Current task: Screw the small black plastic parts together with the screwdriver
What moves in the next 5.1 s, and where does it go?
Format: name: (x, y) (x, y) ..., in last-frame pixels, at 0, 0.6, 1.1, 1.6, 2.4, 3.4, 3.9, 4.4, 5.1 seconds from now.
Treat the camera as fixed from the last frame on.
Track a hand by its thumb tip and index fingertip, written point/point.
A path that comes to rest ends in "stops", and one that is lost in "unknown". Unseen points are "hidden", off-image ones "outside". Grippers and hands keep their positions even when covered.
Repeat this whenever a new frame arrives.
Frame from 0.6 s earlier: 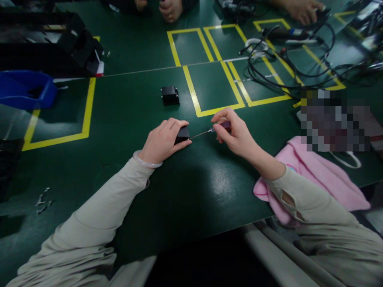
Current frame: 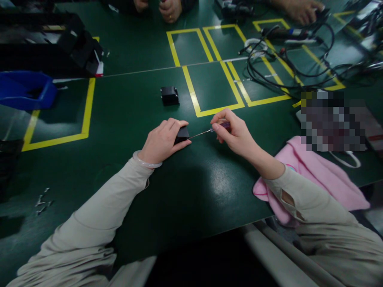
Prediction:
small black plastic housing: (182, 134) (182, 134) (182, 134) (182, 134) (182, 134) (182, 134) (182, 134) (182, 134) (190, 135)
purple-handled screwdriver: (212, 130) (212, 131) (212, 131) (213, 131) (212, 131) (212, 132) (212, 132) (212, 132) (220, 128)
right hand: (211, 125)/(214, 126) (211, 126)/(213, 127) (212, 126)/(213, 125) (211, 127)/(213, 126) (212, 126)/(213, 124) (211, 126)/(214, 128) (211, 127)/(213, 128) (211, 127)/(214, 127) (214, 121)/(224, 125)

